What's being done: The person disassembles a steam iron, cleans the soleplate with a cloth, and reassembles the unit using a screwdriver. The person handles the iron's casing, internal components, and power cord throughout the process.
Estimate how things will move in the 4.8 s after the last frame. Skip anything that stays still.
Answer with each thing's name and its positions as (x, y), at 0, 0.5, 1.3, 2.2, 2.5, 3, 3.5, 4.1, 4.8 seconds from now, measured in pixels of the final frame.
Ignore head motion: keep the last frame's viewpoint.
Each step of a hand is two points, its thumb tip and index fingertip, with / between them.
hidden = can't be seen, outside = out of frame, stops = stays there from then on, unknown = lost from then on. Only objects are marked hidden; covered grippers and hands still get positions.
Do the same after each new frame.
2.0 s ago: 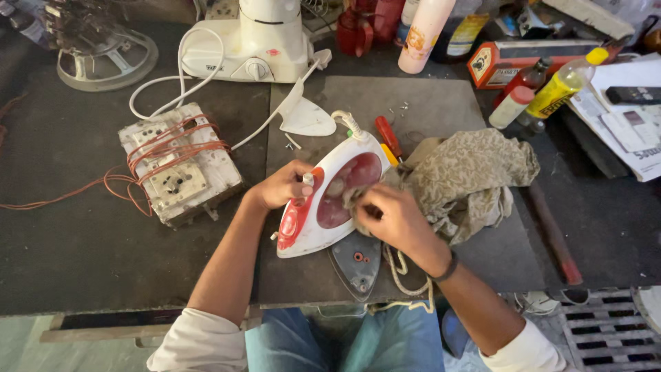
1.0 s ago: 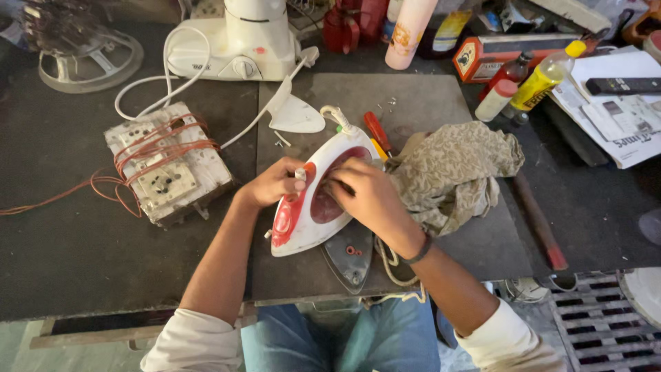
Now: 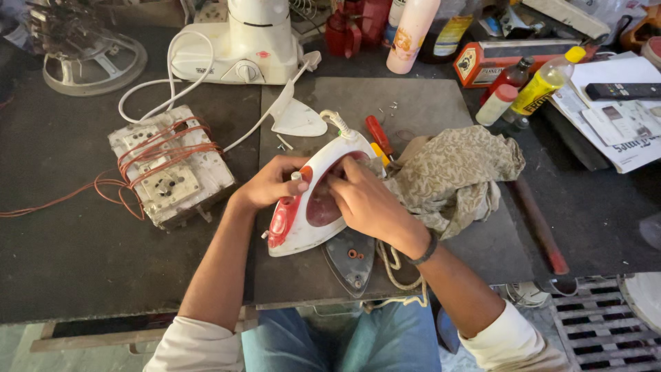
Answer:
white and red steam iron body: (318, 194) (322, 195) (320, 195) (323, 193) (324, 193) (323, 192) (321, 196) (338, 208) (364, 205)
left hand: (305, 188)/(323, 173) (305, 188)/(322, 172) (303, 189)/(323, 173) (308, 183)/(322, 174) (309, 186)/(323, 175) (311, 185)/(315, 184) (301, 173)/(330, 165) (321, 177)/(331, 159) (327, 165)/(326, 139)
right hand: (335, 193)/(326, 180) (343, 212)/(327, 206) (333, 213)/(317, 205) (346, 209)/(344, 199) (332, 228)/(324, 220) (370, 182)/(369, 173) (362, 175)/(351, 164) (343, 180)/(332, 176) (374, 173)/(356, 170)

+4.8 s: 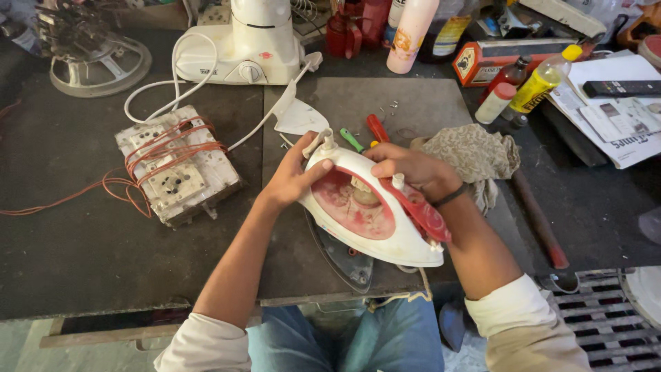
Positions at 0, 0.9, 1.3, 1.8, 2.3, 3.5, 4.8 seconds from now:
white and red steam iron body: (367, 204) (363, 175) (359, 175) (365, 172) (354, 168) stops
beige patterned cloth: (471, 158) (463, 155) (474, 170) (543, 135) (464, 178) (467, 167) (464, 169)
left hand: (331, 164)/(329, 138) (322, 151)/(313, 130) (323, 150)/(314, 129) (323, 148)/(314, 130) (329, 150)/(324, 134) stops
right hand: (377, 171)/(358, 169) (477, 132)/(470, 138) (379, 188)/(386, 175) (634, 112)/(632, 81) (336, 192)/(331, 173) (378, 190)/(369, 184) (369, 194)/(358, 188)

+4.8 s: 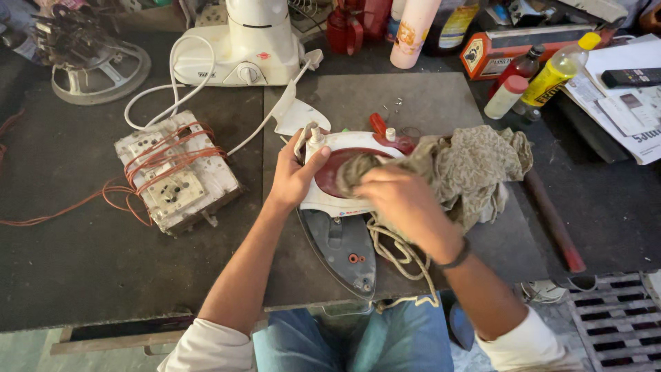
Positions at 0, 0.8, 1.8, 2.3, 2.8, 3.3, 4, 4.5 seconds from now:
right hand: (370, 197)/(358, 190) (354, 186)/(343, 177) (339, 183)/(334, 171) (394, 203)/(373, 185) (374, 194)/(358, 184) (383, 194)/(368, 183) (342, 182)/(334, 171) (381, 199)/(373, 187)

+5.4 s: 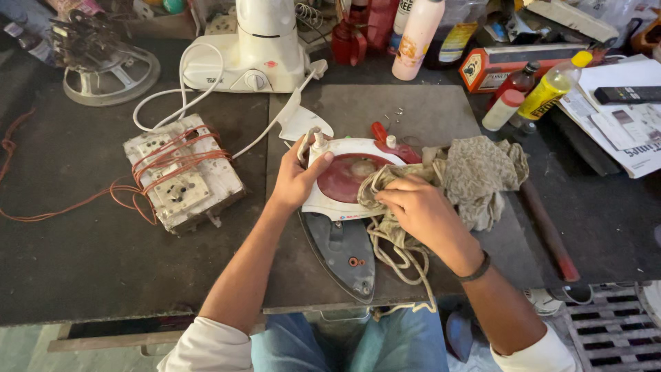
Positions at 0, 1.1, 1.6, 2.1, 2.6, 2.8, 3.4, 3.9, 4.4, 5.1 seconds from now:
beige patterned cloth: (469, 181) (472, 180) (472, 182) (467, 181) (468, 182) (466, 182) (467, 182) (467, 184) (456, 191) (460, 192)
right hand: (385, 204)/(377, 195) (407, 179)/(406, 170) (383, 181)/(382, 173) (382, 187)/(374, 167) (387, 195)/(372, 170) (392, 205)/(375, 187) (396, 207)/(380, 191) (384, 194)/(375, 179) (344, 196)/(336, 181) (414, 182)/(414, 157)

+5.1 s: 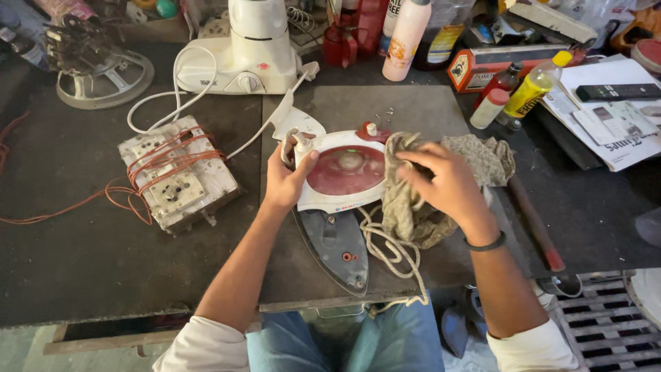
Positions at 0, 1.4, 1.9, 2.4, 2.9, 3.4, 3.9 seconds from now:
white and red steam iron body: (351, 170) (356, 166) (353, 169) (353, 175) (355, 176) (350, 182) (331, 154)
beige patterned cloth: (442, 184) (485, 159) (480, 152) (491, 155) stops
left hand: (316, 153)/(311, 138) (295, 152)/(300, 137) (290, 153)/(299, 137) (293, 157)/(302, 141) (293, 157)/(302, 141) (284, 152)/(298, 138) (295, 138)/(275, 112)
right hand: (400, 177)/(400, 153) (458, 193)/(468, 137) (491, 142)/(504, 113) (440, 155)/(443, 147) (425, 167)/(429, 153) (381, 197)/(366, 156) (351, 169)/(346, 138)

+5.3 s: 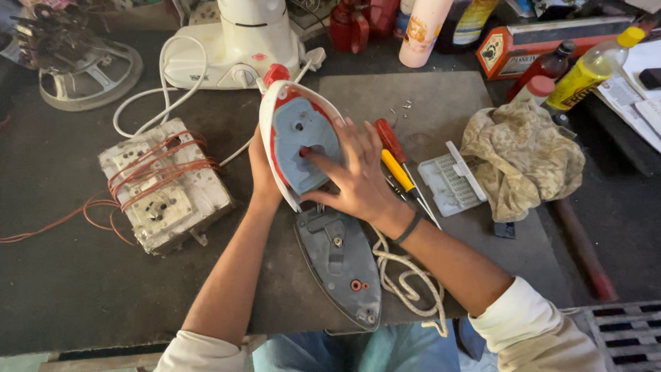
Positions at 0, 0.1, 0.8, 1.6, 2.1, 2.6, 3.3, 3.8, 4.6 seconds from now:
white and red steam iron body: (301, 141) (301, 138) (304, 138) (266, 136) (252, 138) (257, 137) (311, 153) (312, 148) (316, 144)
left hand: (281, 132)/(278, 112) (289, 135)/(280, 112) (296, 137)/(287, 114) (272, 131)/(278, 113) (261, 134)/(277, 118) (266, 132)/(281, 117) (302, 143)/(288, 113) (306, 179)/(280, 109) (299, 157)/(285, 103)
right hand: (304, 198)/(306, 154) (304, 196)/(306, 153) (309, 195)/(309, 156) (318, 182)/(327, 129) (324, 177)/(316, 142) (327, 169)/(321, 142) (321, 177)/(343, 138) (327, 161)/(338, 129) (335, 143)/(339, 116)

